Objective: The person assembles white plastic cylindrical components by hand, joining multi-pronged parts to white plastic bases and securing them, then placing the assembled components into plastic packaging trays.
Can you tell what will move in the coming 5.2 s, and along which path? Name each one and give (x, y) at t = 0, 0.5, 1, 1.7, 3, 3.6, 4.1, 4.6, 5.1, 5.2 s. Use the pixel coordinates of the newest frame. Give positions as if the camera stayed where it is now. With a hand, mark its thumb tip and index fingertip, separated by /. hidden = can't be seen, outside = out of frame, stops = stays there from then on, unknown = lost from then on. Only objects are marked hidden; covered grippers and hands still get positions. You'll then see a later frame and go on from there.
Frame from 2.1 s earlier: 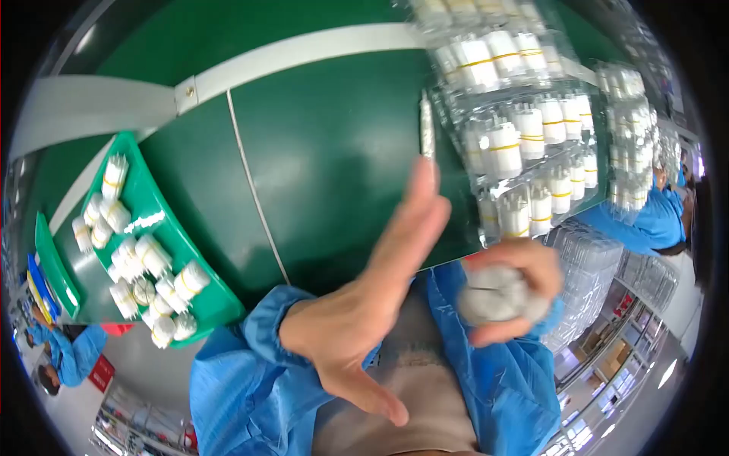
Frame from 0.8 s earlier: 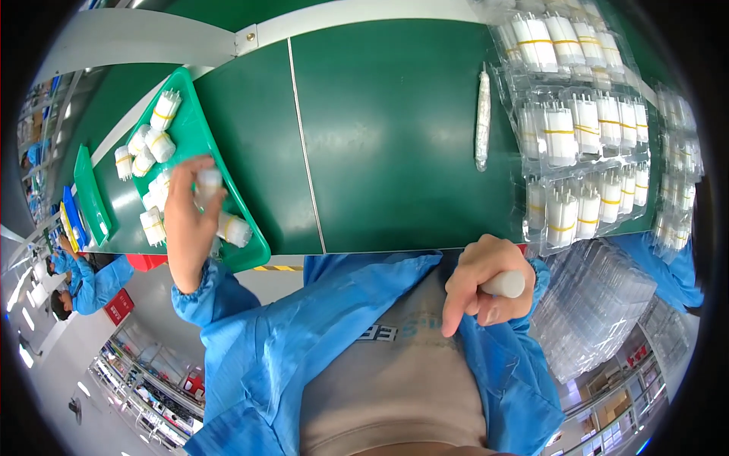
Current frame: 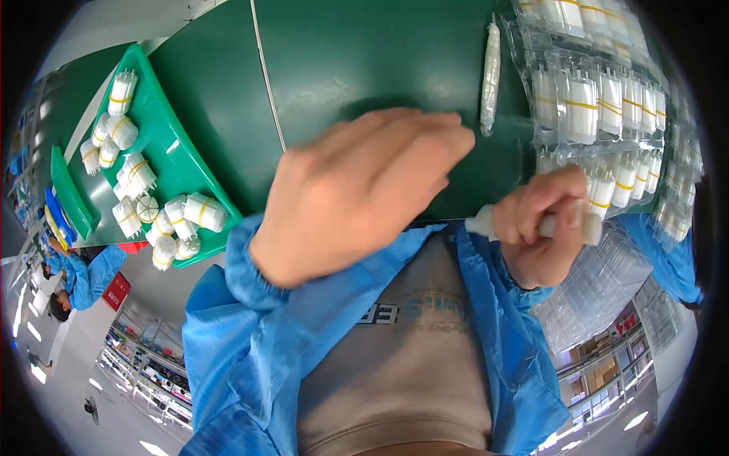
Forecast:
white plastic hand tool: (535, 225) (524, 216) (544, 226) (543, 215) (549, 204) (534, 193) (507, 200) (535, 199) (516, 200) (511, 209)
rubber-banded bundle of white parts: (293, 146) (412, 142) (460, 150) (453, 156) (440, 163) (435, 163) stops
left hand: (418, 173)/(451, 131) (424, 156)/(421, 108) (437, 165)/(464, 124) (438, 175)/(464, 131) (439, 182)/(464, 137) (431, 181)/(464, 133) (428, 189)/(464, 147) (450, 176)/(461, 142) (427, 174)/(469, 125) (429, 177)/(471, 130)
right hand: (579, 206)/(530, 197) (540, 229)/(515, 209) (599, 254)/(549, 245) (629, 233)/(557, 241) (616, 237)/(552, 238) (610, 232)/(542, 229) (517, 217)/(493, 218) (609, 221)/(542, 227) (579, 204)/(530, 219) (580, 204)/(534, 219)

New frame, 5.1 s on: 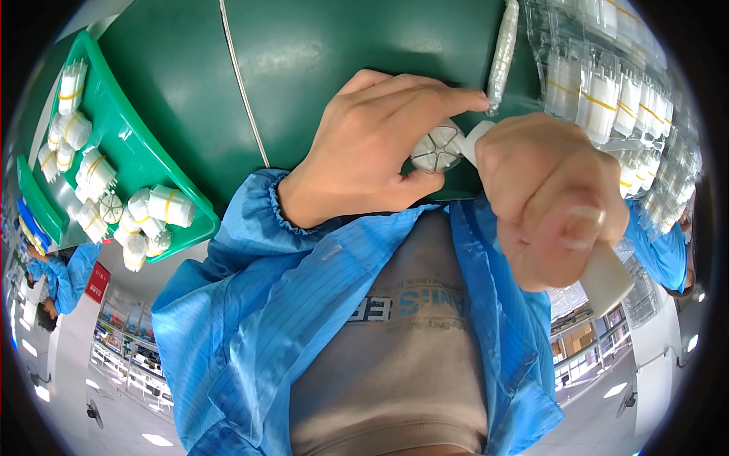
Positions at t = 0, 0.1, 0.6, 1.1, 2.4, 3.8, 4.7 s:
white plastic hand tool: (544, 217) (536, 224) (558, 233) (556, 216) (525, 242) (466, 181) (536, 238)
rubber-banded bundle of white parts: (436, 147) (439, 150) (441, 138) (437, 145) (513, 196) hidden hidden
rubber-banded bundle of white parts: (75, 129) (75, 129) (75, 129) (75, 129) (75, 129) (68, 123) (463, 151)
left hand: (423, 154)/(479, 104) (425, 156)/(481, 110) (417, 150)/(463, 108) (422, 162)/(455, 112) (521, 236)/(555, 107) (88, 114)/(61, 117) (440, 146)/(485, 124)
right hand: (615, 245)/(552, 234) (614, 241)/(555, 234) (632, 268)/(559, 253) (643, 241)/(567, 250) (483, 244)/(544, 161) (433, 186)/(400, 152) (577, 263)/(530, 247)

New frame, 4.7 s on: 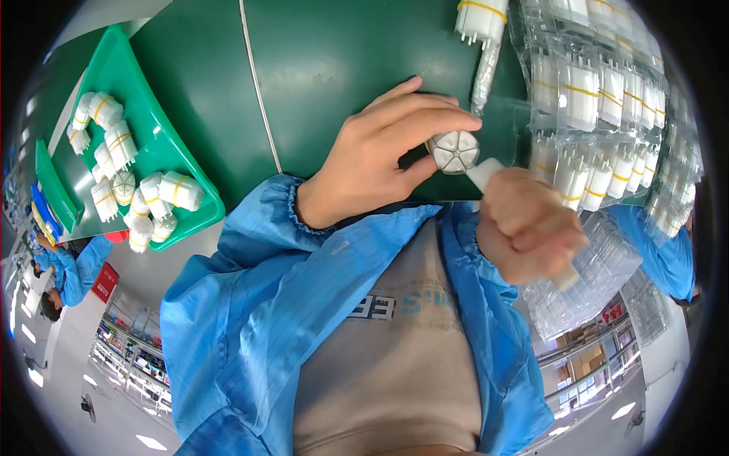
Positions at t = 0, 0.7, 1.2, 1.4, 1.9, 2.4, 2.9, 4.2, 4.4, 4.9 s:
white plastic hand tool: (524, 222) (525, 205) (503, 231) (488, 232) (530, 229) (514, 220) (470, 234) (507, 220) (482, 230) (501, 216)
rubber-banded bundle of white parts: (454, 150) (435, 166) (439, 170) (440, 174) (440, 180) (436, 180) (434, 185) (440, 180) (441, 180) (425, 177)
left hand: (432, 146)/(470, 120) (420, 171)/(454, 151) (417, 177)/(448, 157) (421, 180)/(448, 160) (413, 183)/(456, 159) (412, 180)/(449, 166) (413, 188)/(446, 168) (414, 189)/(453, 162) (419, 189)/(454, 162) (444, 185)/(454, 151)
right hand: (567, 243)/(520, 233) (593, 254)/(521, 217) (556, 290)/(494, 250) (484, 239)/(477, 238) (620, 280)/(540, 259) (571, 289)/(515, 251) (467, 249)/(463, 240) (566, 268)/(504, 243) (497, 250)/(475, 243) (561, 258)/(504, 246)

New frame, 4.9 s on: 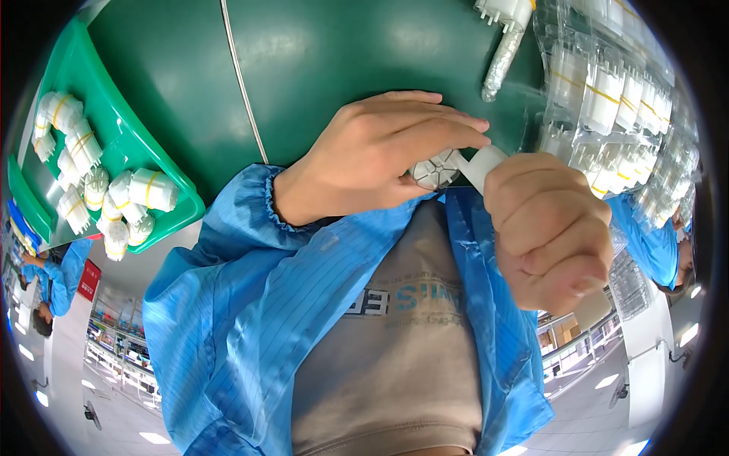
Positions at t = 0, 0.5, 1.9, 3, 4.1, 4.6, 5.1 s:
white plastic hand tool: (535, 234) (535, 237) hidden (601, 339) (556, 235) (573, 207) (571, 203)
rubber-banded bundle of white parts: (435, 166) (423, 159) hidden hidden hidden hidden hidden
rubber-banded bundle of white parts: (505, 11) (505, 11) (505, 11) (500, 121) (459, 129) (453, 125) (446, 126)
left hand: (452, 174)/(469, 141) (428, 161)/(439, 120) (543, 206)/(630, 82) (482, 121)/(520, 67) (450, 140)/(476, 105) (445, 142)/(474, 96) (452, 152)/(470, 98)
right hand: (595, 291)/(531, 259) (573, 294)/(523, 254) unknown

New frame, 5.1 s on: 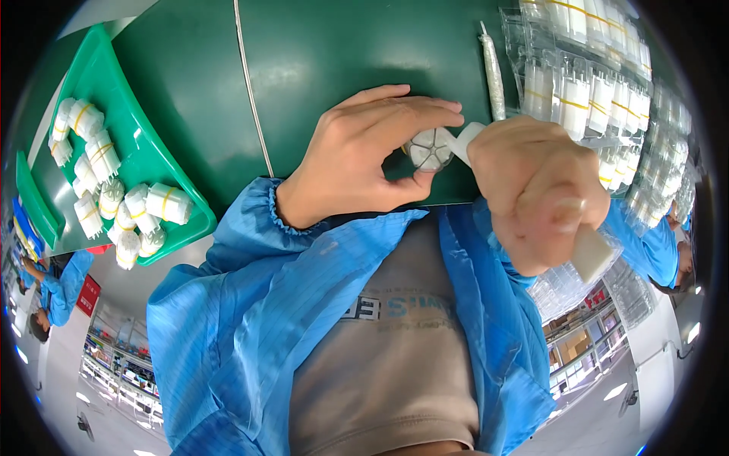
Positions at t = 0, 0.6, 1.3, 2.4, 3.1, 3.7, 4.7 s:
white plastic hand tool: (530, 196) (535, 197) (510, 215) (484, 269) (552, 275) (595, 278) (510, 244)
rubber-banded bundle of white parts: (429, 148) (424, 153) (418, 156) (508, 185) hidden hidden hidden
rubber-banded bundle of white parts: (85, 119) (85, 119) (85, 119) (85, 119) (85, 119) (83, 106) (423, 172)
left hand: (437, 172)/(450, 123) (426, 165)/(450, 112) (412, 163)/(464, 111) (483, 237)/(468, 47) unknown
right hand: (568, 202)/(524, 216) (544, 210)/(513, 208) (504, 189)/(499, 202) (443, 230)/(501, 156) unknown

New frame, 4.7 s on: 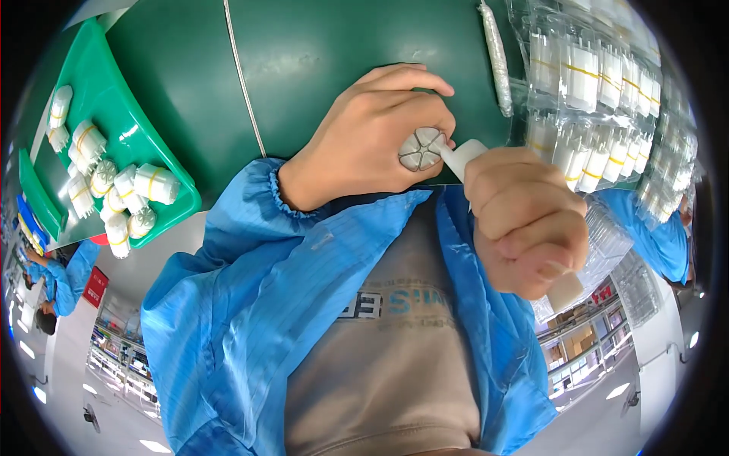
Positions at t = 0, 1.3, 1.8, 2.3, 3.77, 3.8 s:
white plastic hand tool: (515, 222) (466, 197) (490, 168) (431, 198) (492, 154) (504, 162)
rubber-banded bundle of white parts: (423, 149) (407, 146) (398, 131) (397, 130) (388, 123) (387, 122)
left hand: (439, 152)/(440, 133) (433, 157)/(430, 116) (391, 137)/(419, 96) (398, 138)/(416, 87) (379, 135)/(412, 83) (378, 134)/(411, 81)
right hand: (558, 293)/(515, 244) (445, 200)/(463, 190) (567, 205)/(506, 196) (441, 165)/(441, 171) (396, 128)/(425, 145) (392, 125)/(422, 146)

